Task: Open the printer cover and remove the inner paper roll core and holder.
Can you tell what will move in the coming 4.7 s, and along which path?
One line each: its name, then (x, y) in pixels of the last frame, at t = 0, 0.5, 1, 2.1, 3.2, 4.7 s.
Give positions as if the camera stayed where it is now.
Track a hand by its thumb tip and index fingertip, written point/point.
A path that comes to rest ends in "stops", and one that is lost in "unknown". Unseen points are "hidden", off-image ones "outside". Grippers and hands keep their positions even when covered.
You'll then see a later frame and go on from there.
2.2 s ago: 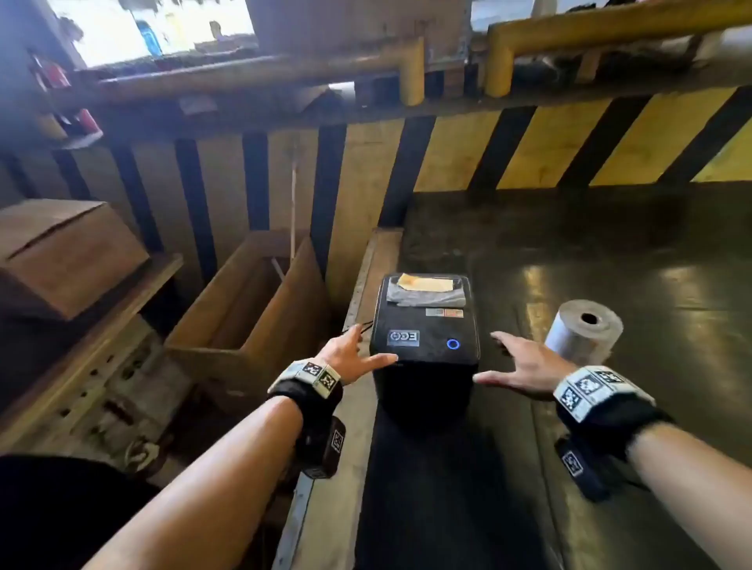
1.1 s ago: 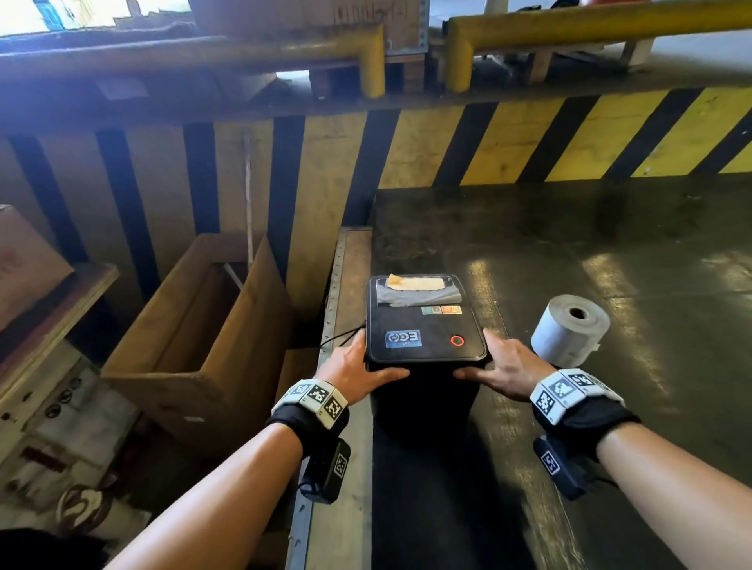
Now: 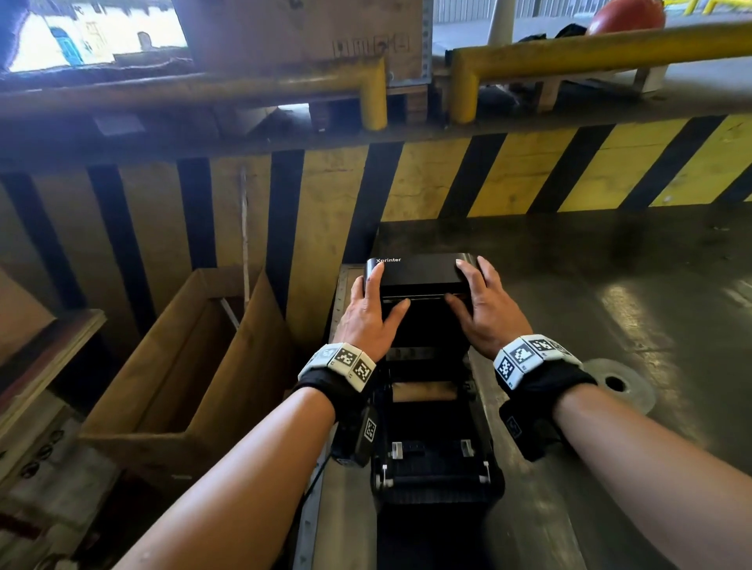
brown cardboard roll core: (423, 391) (423, 391) (422, 390) (515, 449) outside outside
black roll holder spindle: (462, 390) (462, 390) (460, 389) (561, 450) outside outside
black holder end plate: (388, 393) (388, 393) (389, 390) (461, 445) outside hidden
left hand: (406, 302)/(380, 261) (398, 290)/(372, 254) (388, 390)/(382, 374) (466, 427)/(460, 435) outside/(485, 560) outside
right hand: (446, 295)/(457, 262) (448, 291)/(461, 254) (455, 400)/(462, 375) (566, 440)/(575, 466) (683, 557)/outside (743, 547)/outside

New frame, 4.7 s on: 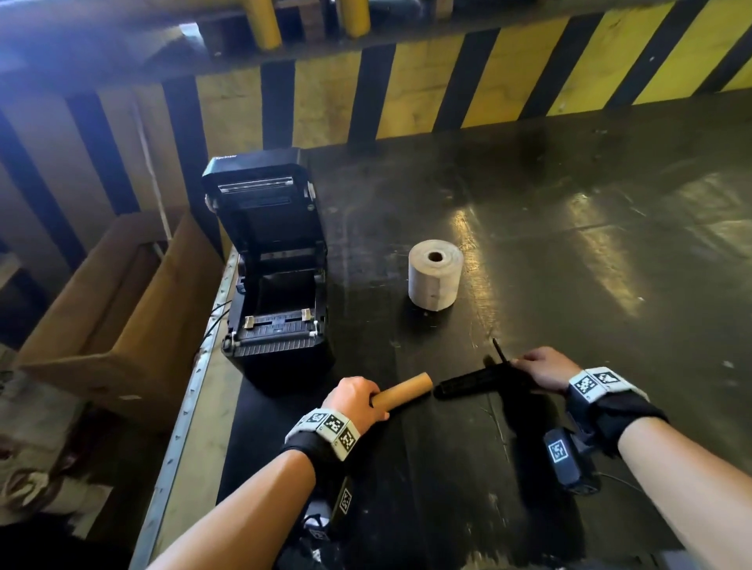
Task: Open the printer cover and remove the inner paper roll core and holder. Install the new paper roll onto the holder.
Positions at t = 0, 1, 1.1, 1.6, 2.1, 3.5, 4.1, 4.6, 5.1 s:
black roll holder spindle: (479, 380) (469, 379) (469, 379) (469, 379) (469, 379) (469, 379) (469, 379) (473, 379) (496, 344)
white paper roll: (435, 275) (431, 274) (433, 274) (425, 264) (373, 286) (374, 311) (382, 304) (371, 323) (368, 335)
small white tape strip: hidden hidden hidden (437, 283) (389, 287) (446, 303) (448, 327) stops
left hand: (388, 413)/(378, 397) (420, 297)/(417, 267) (423, 296)/(421, 266) (411, 261)/(392, 232) (358, 271)/(343, 257) (370, 298)/(349, 281) (374, 293)/(357, 275) (364, 309)/(346, 288) (355, 323)/(341, 301)
right hand: (510, 362)/(516, 378) (411, 279)/(428, 240) (412, 275)/(430, 244) (446, 230)/(431, 252) (391, 300)/(399, 265) (454, 307)/(453, 308) (464, 318)/(463, 315) (496, 364)/(503, 365) (519, 332)/(521, 326)

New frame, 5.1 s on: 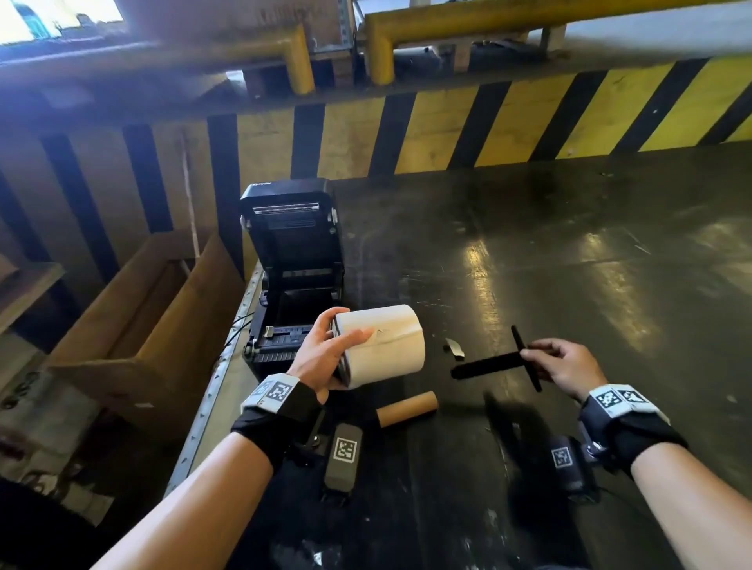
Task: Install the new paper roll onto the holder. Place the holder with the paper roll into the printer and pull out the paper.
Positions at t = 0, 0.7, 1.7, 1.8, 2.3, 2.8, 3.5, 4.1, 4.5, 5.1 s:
black roll holder spindle: (499, 363) (471, 291) (459, 287) (461, 285) (427, 305) (387, 303) (461, 334) (471, 339) (457, 326) (380, 254)
black holder end plate: hidden hidden hidden hidden hidden hidden (328, 420) (345, 417) (331, 348) (300, 266)
white paper roll: (380, 344) (378, 306) (364, 313) (366, 314) (380, 319) (348, 336) (424, 352) (437, 359) (424, 349) (344, 272)
left hand: (368, 331)/(356, 313) (358, 300)/(355, 278) (344, 308)/(346, 282) (345, 310)/(347, 284) (356, 314)/(357, 286) (328, 335)/(323, 303) (339, 433)/(332, 403) (343, 431)/(336, 412) (333, 362)/(336, 346) (295, 269)/(309, 256)
right hand: (522, 353)/(524, 348) (503, 284)/(498, 280) (493, 276)/(493, 261) (492, 272)/(492, 260) (430, 304)/(426, 288) (366, 308)/(365, 294) (436, 337)/(436, 323) (451, 341)/(452, 328) (440, 330)/(436, 327) (356, 258)/(363, 252)

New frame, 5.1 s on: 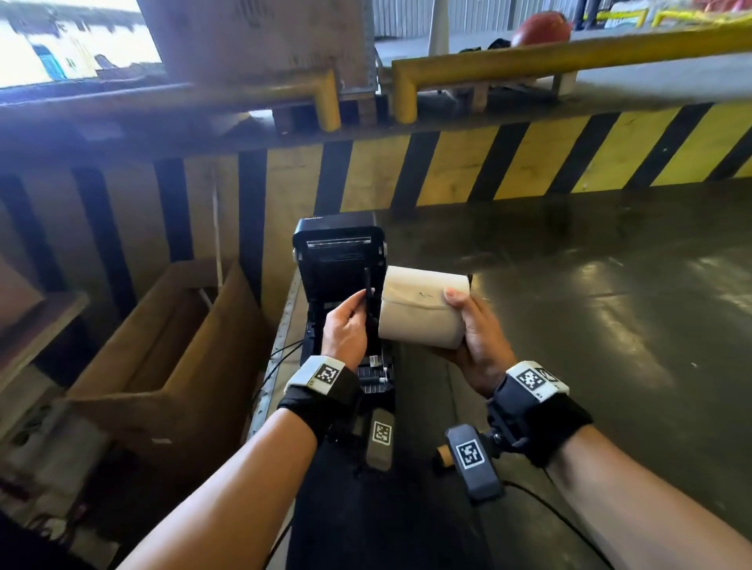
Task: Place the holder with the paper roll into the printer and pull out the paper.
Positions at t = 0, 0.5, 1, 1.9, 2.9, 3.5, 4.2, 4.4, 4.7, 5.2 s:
black roll holder spindle: (469, 290) (416, 286) (374, 284) (357, 291) (376, 317) stops
black holder end plate: (368, 300) (332, 296) (294, 285) (293, 299) (318, 322) stops
white paper roll: (423, 307) (368, 301) (335, 300) (328, 298) (349, 324) (346, 322) (347, 322) (347, 322) stops
left hand: (363, 303)/(375, 289) (327, 307)/(344, 296) (312, 286)/(324, 289) (310, 309)/(312, 290) (332, 336)/(320, 308) (329, 335)/(312, 309) (328, 337)/(322, 345) (329, 341)/(321, 348) (332, 355)/(323, 360) (328, 353)/(324, 357)
right hand: (442, 293)/(437, 287) (381, 289)/(384, 277) (346, 289)/(359, 271) (361, 285)/(360, 284) (381, 325)/(380, 321) (361, 327)/(380, 339) (364, 333)/(378, 342) (366, 336)/(377, 343) (369, 347)/(376, 349) (369, 352)/(376, 353)

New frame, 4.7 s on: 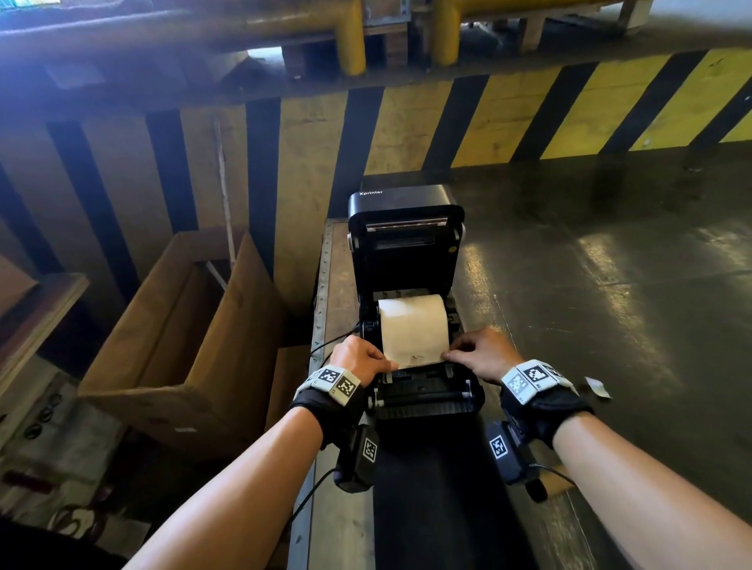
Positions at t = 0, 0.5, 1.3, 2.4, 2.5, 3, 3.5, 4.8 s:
left hand: (398, 364)/(387, 368) (392, 361)/(385, 363) (397, 357)/(389, 361) (387, 356)/(375, 350) (392, 364)/(389, 354) (400, 377)/(401, 374) (400, 379)/(398, 376) (401, 410)/(398, 406)
right hand: (442, 354)/(446, 353) (441, 358)/(445, 357) (442, 358)/(445, 356) (443, 353)/(456, 355) (449, 349)/(458, 351) (437, 378)/(433, 378) (429, 387)/(433, 381) (430, 407)/(432, 406)

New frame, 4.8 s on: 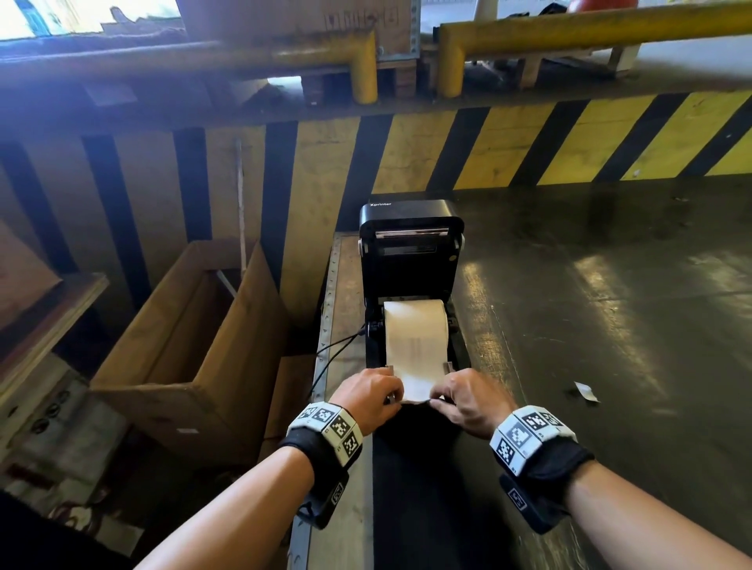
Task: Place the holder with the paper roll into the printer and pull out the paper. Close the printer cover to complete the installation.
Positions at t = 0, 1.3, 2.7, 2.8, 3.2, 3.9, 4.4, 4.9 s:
black label printer cover: (410, 248) (410, 248) (420, 287) (422, 301) (424, 331) stops
white paper roll: (416, 335) (424, 343) (428, 430) stops
left hand: (402, 399)/(399, 397) (393, 358)/(393, 351) (388, 293)/(369, 269) (391, 315)/(375, 286) (401, 371)/(382, 334) (413, 377)/(382, 334) stops
right hand: (428, 397)/(430, 398) (452, 381)/(457, 368) (454, 306)/(459, 280) (457, 332)/(459, 299) (453, 383)/(465, 333) (442, 378)/(470, 326) stops

